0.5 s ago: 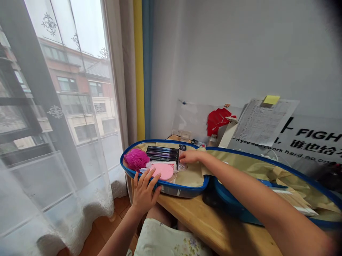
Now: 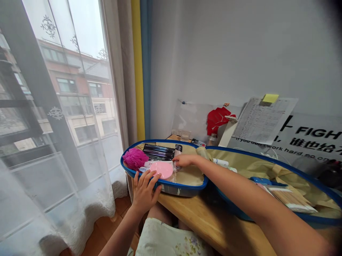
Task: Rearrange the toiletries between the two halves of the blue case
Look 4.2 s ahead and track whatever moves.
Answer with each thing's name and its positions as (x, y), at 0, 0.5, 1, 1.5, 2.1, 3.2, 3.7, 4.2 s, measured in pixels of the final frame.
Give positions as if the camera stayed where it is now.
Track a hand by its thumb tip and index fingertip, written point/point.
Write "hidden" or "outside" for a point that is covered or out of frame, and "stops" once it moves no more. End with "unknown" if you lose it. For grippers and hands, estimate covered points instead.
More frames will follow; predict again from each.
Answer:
slim green and pink pack: hidden hidden hidden hidden (241, 181) (238, 175) (189, 147) (176, 156)
left hand: (158, 183)/(160, 174) (158, 184)/(158, 171) (154, 181)/(152, 167) (154, 182)/(152, 168) (154, 182)/(153, 170) stops
right hand: (170, 165)/(169, 163) (160, 171)/(157, 172) (155, 170)/(150, 170) (157, 168)/(158, 171) (218, 150)/(215, 151) (247, 175)/(252, 175) (186, 149)/(188, 152) (171, 159)/(173, 159)

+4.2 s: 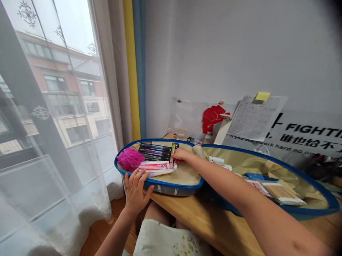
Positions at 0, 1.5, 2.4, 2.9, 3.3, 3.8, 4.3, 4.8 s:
slim green and pink pack: hidden (236, 180) (176, 151) (175, 156) stops
right hand: (168, 158)/(169, 158) (241, 179)/(240, 178) (174, 149)/(176, 150) (174, 154)/(176, 154) (173, 155)/(175, 156) (179, 147)/(182, 149) (243, 187)/(235, 182) (246, 190)/(243, 188)

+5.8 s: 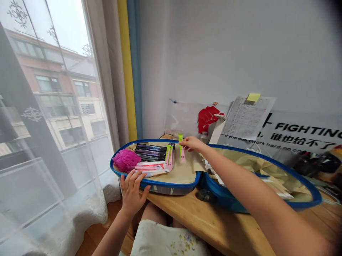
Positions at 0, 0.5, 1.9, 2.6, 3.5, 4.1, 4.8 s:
slim green and pink pack: (182, 148) (174, 156) stops
cream tube: hidden hidden (223, 173) (224, 173) (223, 155) (150, 157) (146, 160)
right hand: (178, 142)/(181, 145) (171, 152)/(173, 153) (197, 129)/(195, 133) (233, 179)/(227, 173) (227, 154)/(225, 156) (155, 156)/(157, 153) (158, 154)/(159, 152)

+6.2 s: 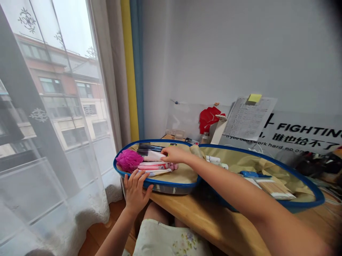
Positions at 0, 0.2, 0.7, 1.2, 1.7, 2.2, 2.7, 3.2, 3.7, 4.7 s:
flat pale pink tube: (156, 156) (149, 162) (147, 165) stops
small white bottle: (213, 159) (213, 159) (213, 159) (213, 159) (213, 160) (190, 140) (154, 153) hidden hidden hidden
small white bottle: (213, 162) (213, 162) (213, 162) (213, 162) (213, 162) (213, 162) (213, 162) (213, 160) (213, 158) (161, 145)
right hand: (162, 159)/(162, 157) (153, 165)/(154, 163) (151, 164)/(151, 164) (202, 144)/(203, 146) (217, 167)/(215, 164) (193, 144)/(192, 142) (155, 154)/(156, 151) (166, 145)/(168, 143) (208, 156)/(208, 154) (164, 147)/(166, 144)

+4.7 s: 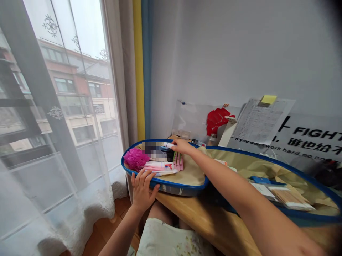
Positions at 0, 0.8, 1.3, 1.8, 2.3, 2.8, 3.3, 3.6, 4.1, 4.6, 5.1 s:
small white bottle: (168, 145) (161, 150) hidden hidden hidden (161, 151) stops
long white box: (262, 191) (262, 191) (262, 191) (248, 169) (239, 157) (158, 139) (149, 145) stops
right hand: (171, 148)/(172, 145) (164, 148)/(165, 146) (228, 161)/(221, 158) unknown

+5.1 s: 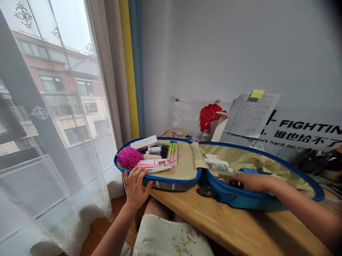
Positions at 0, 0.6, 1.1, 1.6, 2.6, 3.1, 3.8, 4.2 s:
long black case: (238, 185) (199, 162) (145, 165) (155, 171) stops
white bottle with green label: (217, 163) (217, 163) (217, 163) (216, 162) (213, 161) (213, 160) (163, 153) (150, 157)
left hand: (148, 179)/(147, 170) (148, 180)/(139, 165) (141, 171)/(138, 156) (147, 168)/(148, 160) (143, 169)/(147, 162) stops
right hand: (241, 194)/(230, 187) (188, 162)/(183, 150) (139, 171)/(140, 160) (180, 149)/(178, 146) (215, 161)/(216, 161) (219, 162)/(219, 161) (170, 152)/(168, 150) (154, 158)/(153, 153)

